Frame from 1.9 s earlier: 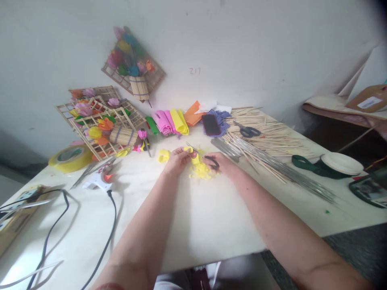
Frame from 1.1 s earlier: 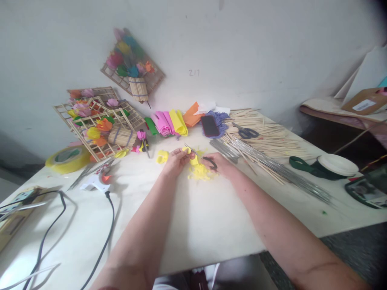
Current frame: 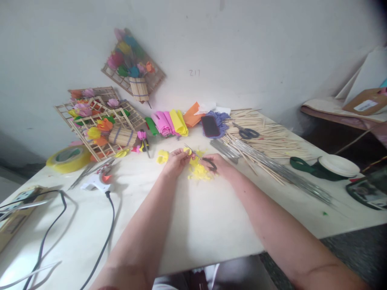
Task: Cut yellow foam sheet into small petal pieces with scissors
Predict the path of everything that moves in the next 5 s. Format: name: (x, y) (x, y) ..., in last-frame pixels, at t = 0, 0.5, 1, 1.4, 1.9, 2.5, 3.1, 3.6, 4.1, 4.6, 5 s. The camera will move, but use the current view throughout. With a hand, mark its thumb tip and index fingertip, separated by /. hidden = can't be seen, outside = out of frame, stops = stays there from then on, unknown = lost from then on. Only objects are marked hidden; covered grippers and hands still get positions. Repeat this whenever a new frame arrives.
black-handled scissors: (204, 160) (204, 160) (204, 161) (205, 161) (204, 160) (212, 154) (208, 156) (212, 150) (205, 155) (209, 152) (213, 150)
yellow foam petal piece: (187, 151) (187, 151) (188, 151) (189, 151) (190, 152) (189, 148) (188, 147) (179, 148) (177, 152) (174, 156) (174, 156)
folded yellow foam piece: (194, 161) (194, 162) (194, 162) (195, 162) (196, 162) (201, 161) (201, 161) (201, 161) (201, 161) (201, 161) (208, 162)
left hand: (190, 151)/(188, 153) (189, 151)/(187, 153) (188, 150)/(186, 152) (189, 151)/(189, 153) (190, 152)/(188, 153) (187, 149)/(186, 150) (187, 147)/(187, 148) (176, 147)/(176, 147) (174, 154)/(173, 150) (206, 174)/(204, 160) (206, 170)/(203, 161)
right hand: (198, 164)/(204, 166) (198, 162)/(203, 165) (197, 163)/(204, 166) (198, 163)/(205, 166) (198, 163)/(205, 165) (204, 154)/(207, 156) (201, 157)/(203, 159) (206, 157)/(208, 151) (205, 161)/(203, 155) unknown

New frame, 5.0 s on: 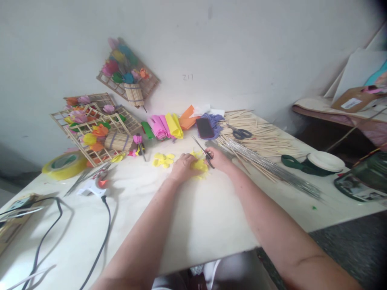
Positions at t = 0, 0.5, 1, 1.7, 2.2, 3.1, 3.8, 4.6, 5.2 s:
black-handled scissors: (207, 151) (212, 147) (206, 150) (201, 159) (200, 161) stops
folded yellow foam piece: (198, 163) (199, 155) (191, 156) (181, 153) (180, 152) (179, 153) stops
left hand: (201, 170)/(198, 162) (197, 165)/(196, 155) (192, 154)/(189, 157) (183, 151)/(180, 154) stops

